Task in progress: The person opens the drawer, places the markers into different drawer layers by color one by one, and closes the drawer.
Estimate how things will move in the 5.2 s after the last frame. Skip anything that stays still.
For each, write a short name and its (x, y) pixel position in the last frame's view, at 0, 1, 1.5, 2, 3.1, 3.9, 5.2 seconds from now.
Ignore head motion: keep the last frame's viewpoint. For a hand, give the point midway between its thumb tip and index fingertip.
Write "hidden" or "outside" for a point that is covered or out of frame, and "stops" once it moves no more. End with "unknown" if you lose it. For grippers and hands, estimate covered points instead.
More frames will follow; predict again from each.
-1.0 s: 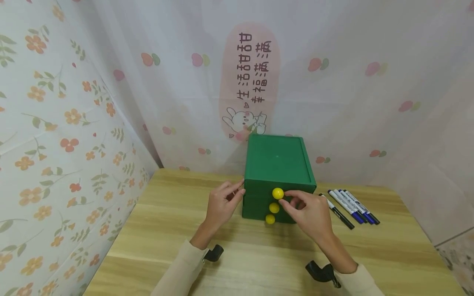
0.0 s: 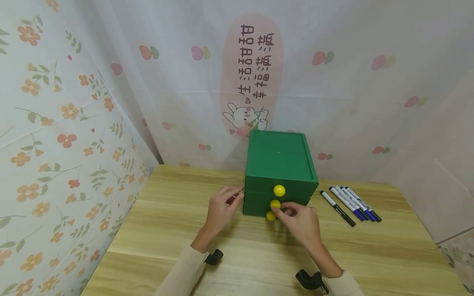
middle green drawer with yellow knob: (276, 202) (276, 203) (277, 207) (277, 213) (277, 219) (277, 225) (277, 226)
right hand: (279, 210) (279, 212) (279, 223) (280, 237) (279, 251) (280, 264) (342, 202)

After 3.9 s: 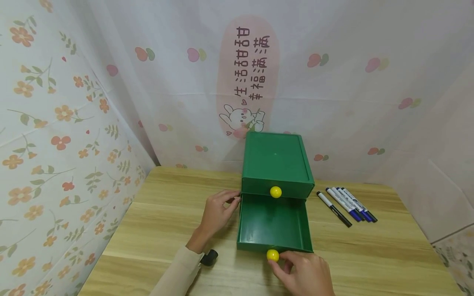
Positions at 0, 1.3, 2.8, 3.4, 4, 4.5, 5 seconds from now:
right hand: (276, 265) (338, 203) (345, 216) (345, 216) (345, 213) (347, 218) (352, 225)

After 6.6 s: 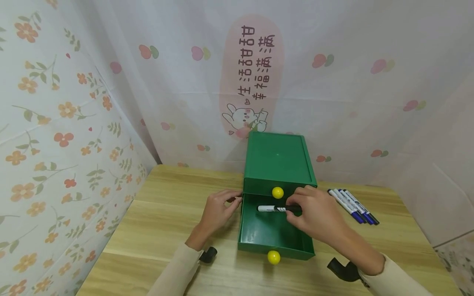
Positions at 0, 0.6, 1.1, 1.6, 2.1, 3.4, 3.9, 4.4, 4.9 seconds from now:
white marker with black cap: (282, 209) (273, 213) (266, 219) (264, 227) (262, 233) stops
right hand: (292, 212) (280, 216) (280, 224) (281, 235) (277, 243) (331, 207) (359, 198) (376, 206) (377, 211)

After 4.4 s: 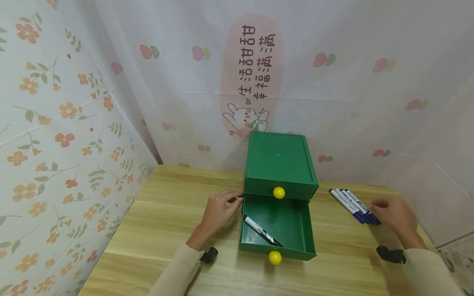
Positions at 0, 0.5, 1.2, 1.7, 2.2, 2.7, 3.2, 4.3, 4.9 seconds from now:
white marker with black cap: (364, 206) (364, 206) (363, 205) (362, 206) (363, 205) (364, 203) (360, 199) (358, 202) (352, 208)
right hand: (378, 206) (379, 211) (375, 210) (374, 210) (374, 211) (374, 209) (369, 206) (368, 205) (366, 215)

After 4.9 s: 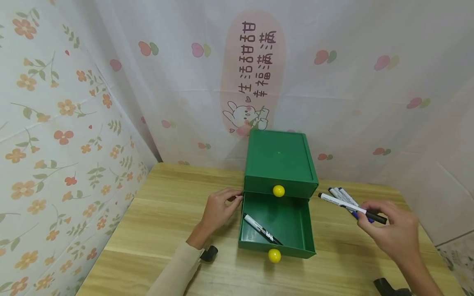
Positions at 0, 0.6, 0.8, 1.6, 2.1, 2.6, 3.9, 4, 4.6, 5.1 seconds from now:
white marker with black cap: (353, 207) (329, 211) (316, 209) (285, 212) (279, 215) (275, 222) (272, 227) stops
right hand: (365, 213) (339, 214) (326, 211) (292, 215) (288, 219) (287, 226) (281, 229) (281, 228) (293, 242) (286, 267)

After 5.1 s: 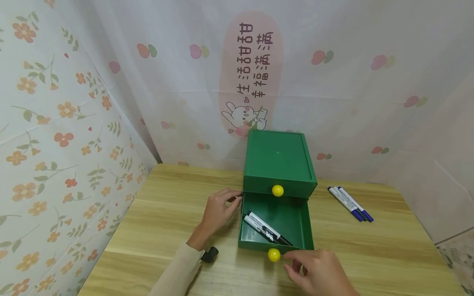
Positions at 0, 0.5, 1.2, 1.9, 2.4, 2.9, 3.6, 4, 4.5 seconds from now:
middle green drawer with yellow knob: (276, 226) (276, 226) (276, 224) (276, 215) (275, 208) (275, 204) stops
right hand: (286, 266) (283, 266) (278, 264) (279, 244) (279, 227) (279, 216) (279, 215) (273, 221) (272, 224)

